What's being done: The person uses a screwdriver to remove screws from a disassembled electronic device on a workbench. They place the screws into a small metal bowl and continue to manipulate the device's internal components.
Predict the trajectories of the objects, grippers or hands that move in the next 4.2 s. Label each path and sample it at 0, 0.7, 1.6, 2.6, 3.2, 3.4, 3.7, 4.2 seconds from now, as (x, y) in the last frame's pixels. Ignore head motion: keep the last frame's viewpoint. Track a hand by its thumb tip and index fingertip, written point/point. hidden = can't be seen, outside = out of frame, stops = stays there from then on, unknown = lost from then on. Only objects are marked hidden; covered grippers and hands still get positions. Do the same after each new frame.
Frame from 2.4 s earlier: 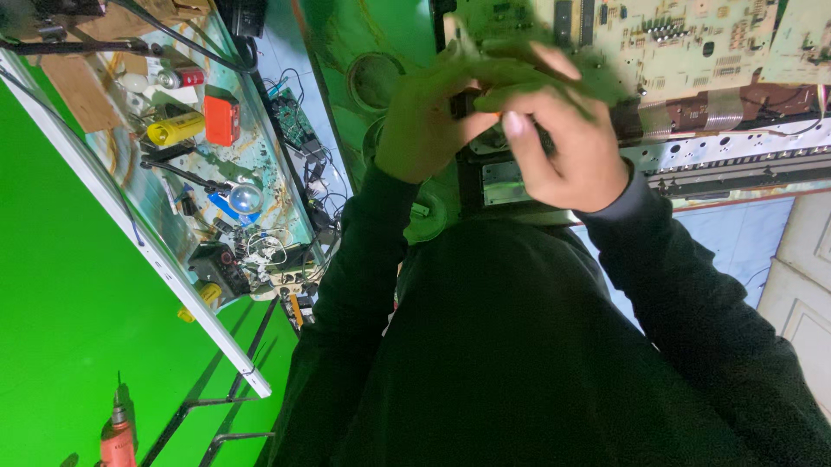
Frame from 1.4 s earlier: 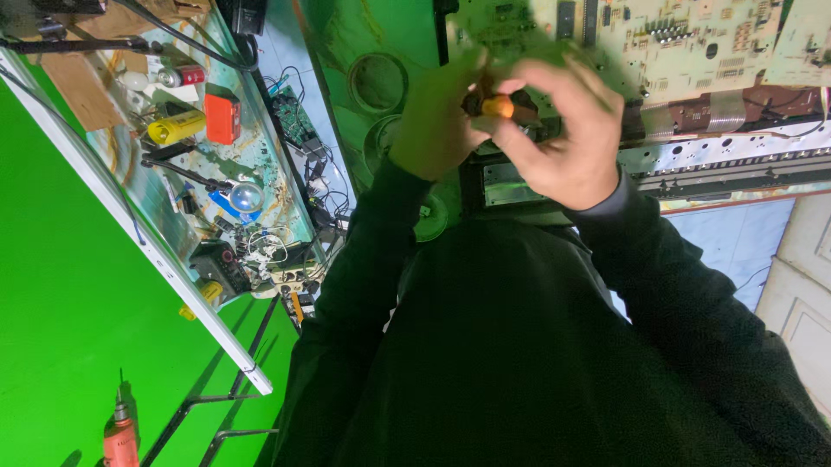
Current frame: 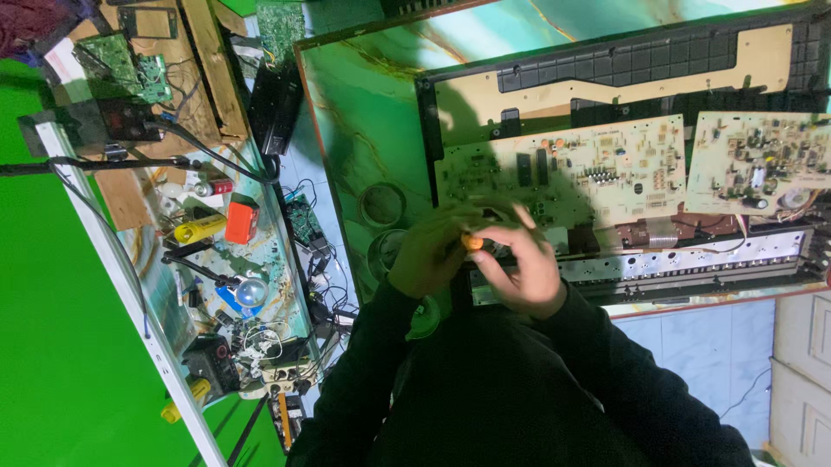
orange and black screwdriver: (471, 241) (475, 232) (476, 224) (486, 210) (515, 203) (517, 210) (525, 210) (528, 213)
left hand: (477, 248)/(478, 222) (483, 243)/(481, 218) (481, 232)/(478, 215) (481, 223)/(482, 205) (476, 228)/(475, 197) (455, 240)/(451, 195) (452, 240)/(450, 196) (457, 231)/(449, 194)
right hand: (473, 256)/(479, 231) (478, 241)/(482, 220) (489, 229)/(479, 214) (491, 222)/(484, 186) (477, 225)/(474, 218) stops

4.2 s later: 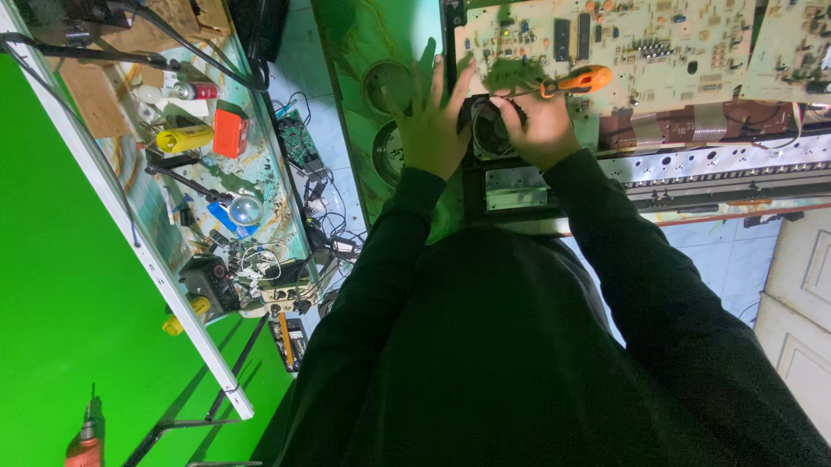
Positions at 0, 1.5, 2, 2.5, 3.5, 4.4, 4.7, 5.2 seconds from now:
orange and black screwdriver: (564, 86) (651, 148) (683, 198) (627, 181) (570, 292) (488, 282) (460, 291) (434, 390)
left hand: (474, 119)/(471, 64) (484, 171)/(479, 158) (480, 208)/(481, 198) (437, 214)/(458, 207) (440, 255)/(460, 247) (419, 256)/(441, 232) (447, 290)/(466, 270) (425, 365)/(450, 358)
right hand: (498, 103)/(496, 92) (530, 163)/(531, 156) (501, 202)/(496, 192) (474, 227)/(471, 222) (472, 250)/(447, 243) (478, 286)/(485, 281) (477, 305)/(476, 300) (454, 369)/(453, 366)

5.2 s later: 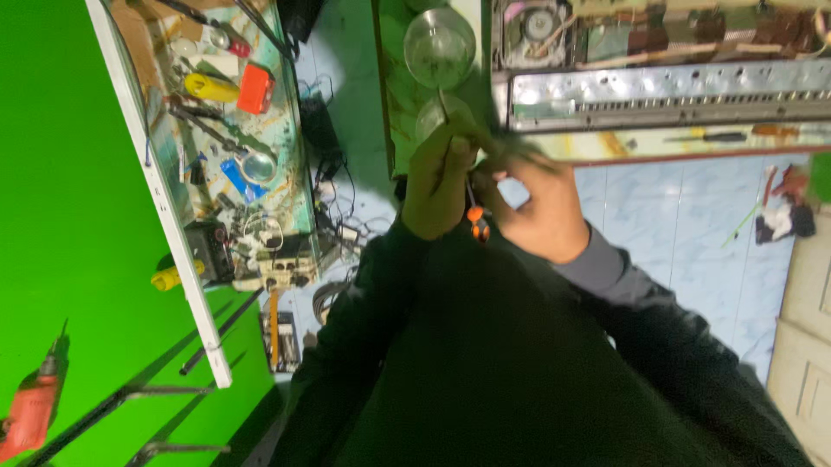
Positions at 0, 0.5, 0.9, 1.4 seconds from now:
orange and black screwdriver: (467, 188) (330, 167) (283, 146) (298, 102)
left hand: (462, 143)/(488, 151) (342, 131)/(347, 154) (312, 117)/(324, 139) (341, 82)/(351, 90)
right hand: (489, 180)/(489, 166) (342, 149)/(341, 134) (309, 132)/(312, 121) (341, 86)/(345, 73)

